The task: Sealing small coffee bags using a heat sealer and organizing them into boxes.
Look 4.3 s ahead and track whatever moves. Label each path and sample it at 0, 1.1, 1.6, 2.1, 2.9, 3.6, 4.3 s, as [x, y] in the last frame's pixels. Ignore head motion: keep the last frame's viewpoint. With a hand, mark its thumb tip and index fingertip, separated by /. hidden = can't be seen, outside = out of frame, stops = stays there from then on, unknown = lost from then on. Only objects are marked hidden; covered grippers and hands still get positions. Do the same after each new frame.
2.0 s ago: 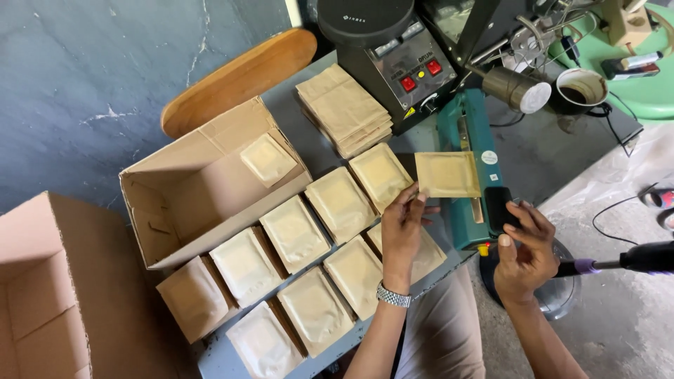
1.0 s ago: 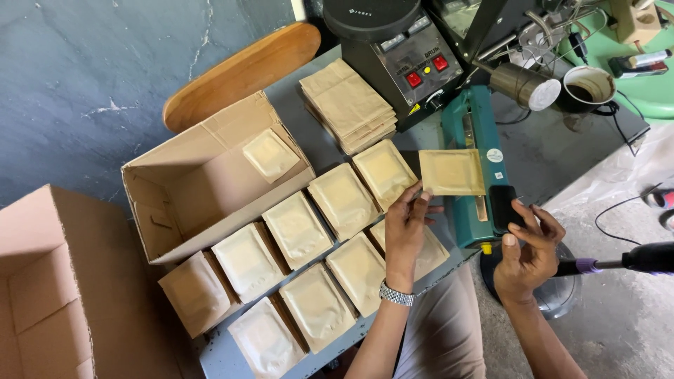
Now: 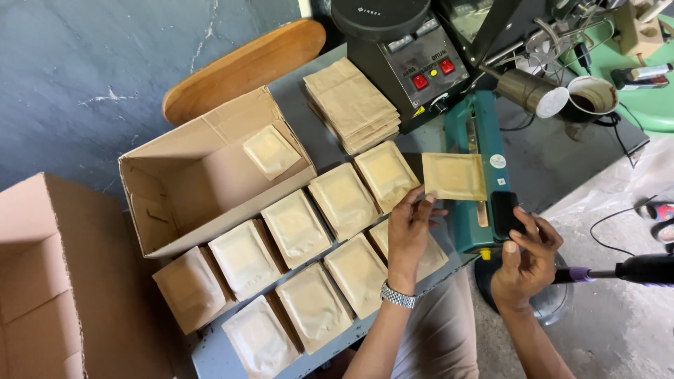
kraft paper coffee sachet: [454, 177] [452, 188] [362, 264] [298, 362] [280, 374] [299, 374] [258, 336]
left hand: [432, 195]/[433, 184] [433, 195]/[429, 183] [346, 299]/[325, 307] [271, 345]/[277, 348] [248, 356]/[252, 368] [263, 351]/[274, 357] [236, 329]/[242, 355]
right hand: [512, 240]/[511, 236] [516, 247]/[519, 237] [388, 280]/[393, 238] [284, 337]/[288, 330] [292, 335]/[304, 338] [288, 343]/[293, 337] [288, 346]/[294, 347]

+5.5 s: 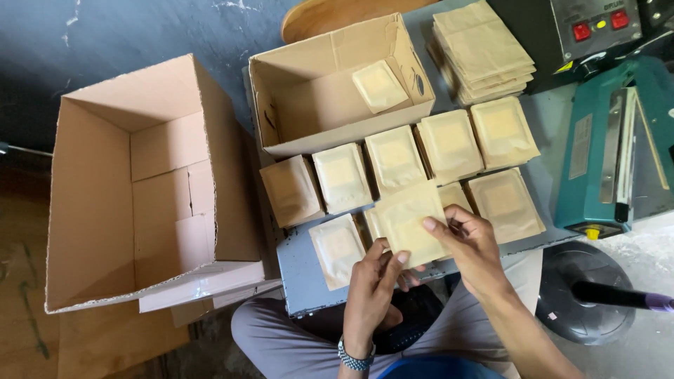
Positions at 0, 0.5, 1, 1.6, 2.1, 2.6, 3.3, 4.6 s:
kraft paper coffee sachet: [413, 224] [418, 270] [421, 277] [410, 247] [357, 260] [344, 258] stops
left hand: [408, 254]/[403, 257] [382, 248]/[375, 227] [390, 249]/[396, 253] [404, 273]/[397, 265] [330, 277]/[331, 274] [300, 271]/[299, 265] [324, 162]/[312, 143] [335, 169]/[319, 141]
right hand: [426, 221]/[443, 239] [430, 247]/[422, 259] [419, 238]/[414, 251] [419, 259]/[415, 238] [369, 265]/[368, 241] [374, 247]/[374, 225] [375, 89]/[374, 72] [376, 70]/[376, 51]

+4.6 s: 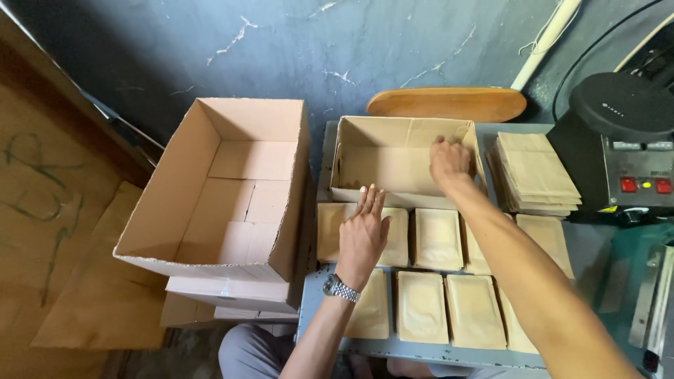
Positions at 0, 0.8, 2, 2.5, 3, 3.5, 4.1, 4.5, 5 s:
kraft paper coffee sachet: hidden [426, 242] [508, 287] [591, 300] [634, 297] [630, 293] stops
left hand: [389, 220]/[385, 193] [410, 235]/[410, 235] [499, 288]/[482, 277] [583, 288]/[579, 282] [634, 287]/[627, 279] [630, 284]/[618, 273] [624, 284]/[615, 264] [634, 282]/[619, 258] [625, 282]/[622, 265]
right hand: [440, 156]/[444, 142] [451, 246]/[459, 221] [549, 309]/[545, 346] outside outside outside outside outside outside

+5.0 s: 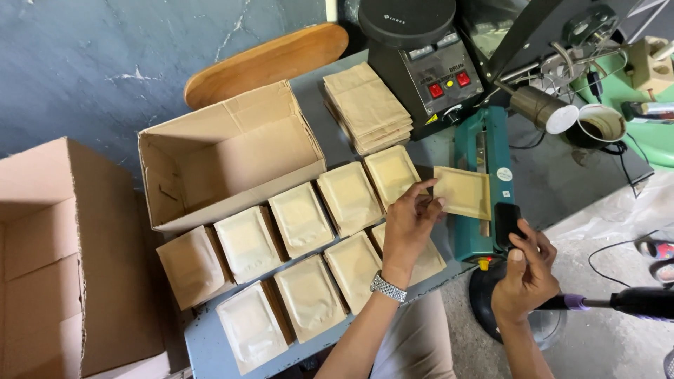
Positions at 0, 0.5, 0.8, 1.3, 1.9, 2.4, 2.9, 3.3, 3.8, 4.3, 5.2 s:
kraft paper coffee sachet: [462, 193] [460, 195] [458, 195] [460, 195] [459, 203] [445, 206] [467, 189] [461, 195] [463, 189] [464, 189] [468, 192]
teal heat sealer lever with black grip: [504, 184] [503, 185] [503, 186] [503, 187] [512, 182] [519, 170] [513, 179] [509, 185] stops
left hand: [443, 198]/[440, 180] [438, 208]/[432, 187] [436, 212]/[432, 189] [444, 216]/[439, 193] [445, 216]/[449, 203] [417, 183]/[406, 204] [449, 166]/[445, 178] [442, 182]/[429, 172] [436, 178]/[433, 166] [434, 180]/[432, 162] [448, 211]/[458, 208]
right hand: [519, 248]/[511, 236] [520, 249]/[510, 239] [519, 249]/[509, 238] [520, 250]/[510, 239] [534, 245]/[527, 227] [552, 218]/[541, 208] [526, 235]/[526, 226] [521, 245]/[514, 237] [520, 243]/[511, 235] [517, 246]/[511, 239] [520, 252]/[512, 245]

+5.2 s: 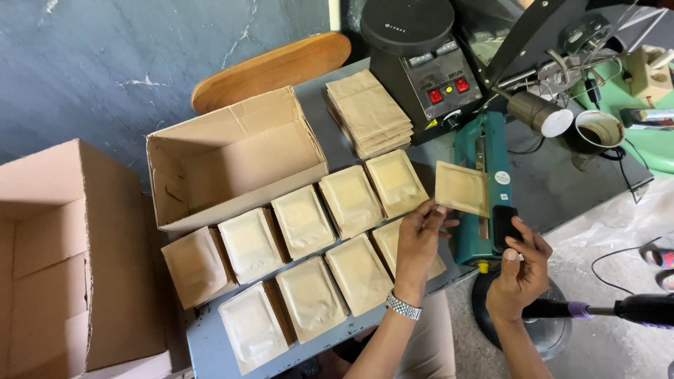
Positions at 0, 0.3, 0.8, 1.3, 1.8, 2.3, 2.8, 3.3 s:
kraft paper coffee sachet: [462, 189] [463, 189] [461, 192] [461, 191] [459, 195] [384, 231] [304, 338] [275, 356]
teal heat sealer lever with black grip: [502, 187] [503, 188] [504, 187] [503, 186] [506, 181] [495, 173] stops
left hand: [443, 208]/[453, 206] [444, 207]/[451, 204] [439, 208]/[437, 195] [440, 207]/[435, 192] [439, 200]/[424, 186] [377, 262]/[361, 248] [285, 316]/[278, 347] [243, 336]/[249, 363]
right hand: [513, 248]/[506, 242] [513, 248]/[507, 242] [515, 247]/[509, 240] [514, 248]/[507, 242] [516, 246]/[512, 232] [447, 259]/[470, 240] [294, 323]/[297, 311] [283, 322]/[292, 330]

